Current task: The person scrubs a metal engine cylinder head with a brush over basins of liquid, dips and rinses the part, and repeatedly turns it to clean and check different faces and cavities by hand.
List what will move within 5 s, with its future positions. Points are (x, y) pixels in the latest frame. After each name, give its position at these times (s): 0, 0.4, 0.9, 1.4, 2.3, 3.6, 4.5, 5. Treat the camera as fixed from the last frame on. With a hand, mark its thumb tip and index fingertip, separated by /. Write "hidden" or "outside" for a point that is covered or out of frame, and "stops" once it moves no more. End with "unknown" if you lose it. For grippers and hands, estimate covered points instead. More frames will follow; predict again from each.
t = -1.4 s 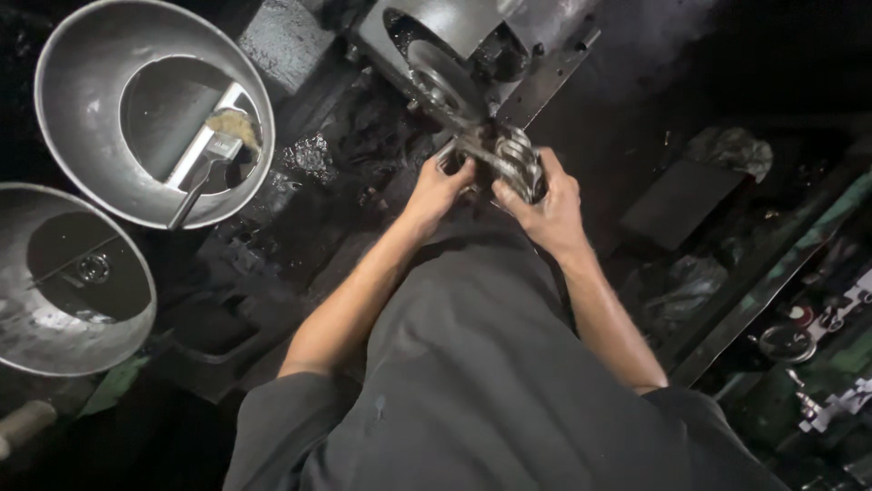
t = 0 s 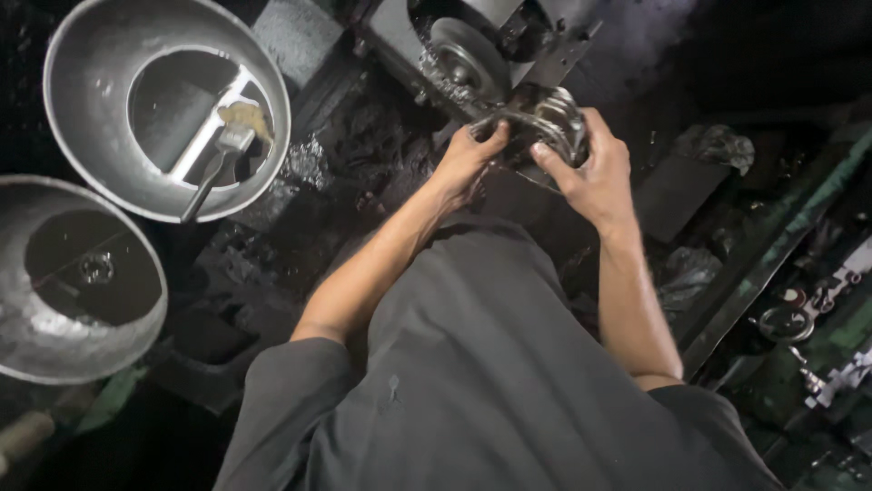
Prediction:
finned metal engine cylinder head: (541, 134) (529, 129) (481, 182) (538, 146) (461, 180) (489, 156) (558, 148) (523, 169)
left hand: (516, 110)/(528, 117) (503, 99)/(525, 104) (448, 171)/(450, 148) (510, 127)/(522, 118) (435, 213)/(422, 160) (456, 144)/(467, 135) (519, 156)/(522, 132) (490, 189)/(501, 164)
right hand: (538, 150)/(557, 125) (524, 136)/(548, 118) (501, 177)/(488, 149) (535, 146)/(548, 108) (490, 150)/(461, 147) (527, 121)/(497, 124) (626, 140)/(590, 118) (550, 130)/(517, 127)

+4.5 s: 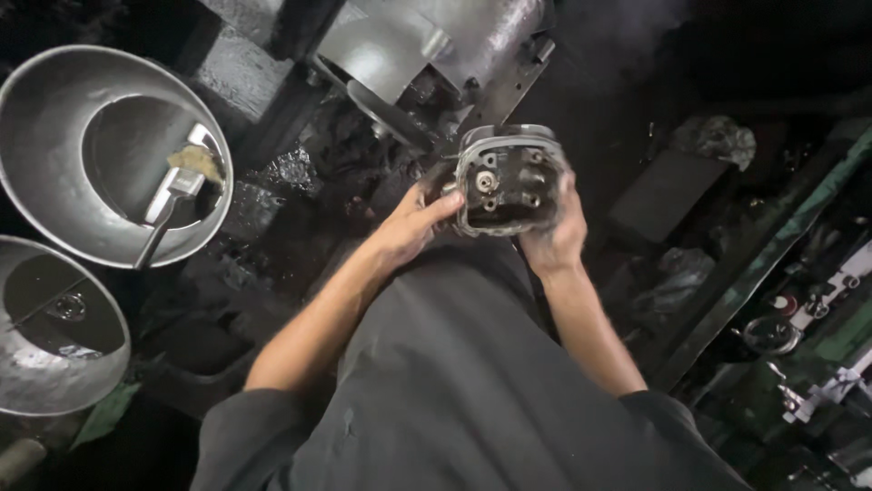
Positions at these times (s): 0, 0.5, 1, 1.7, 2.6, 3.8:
finned metal engine cylinder head: (504, 181) (470, 203) (422, 198) (447, 181) (490, 213) (450, 179)
left hand: (460, 194)/(469, 164) (431, 229)/(449, 197) (402, 215)/(406, 190) (424, 175)/(435, 170) (457, 185)/(487, 174) (416, 171)/(426, 154)
right hand: (570, 173)/(538, 149) (495, 164)/(468, 157) (450, 164)/(431, 161) (483, 160)/(464, 154) (561, 190)/(559, 150) (486, 139)/(454, 145)

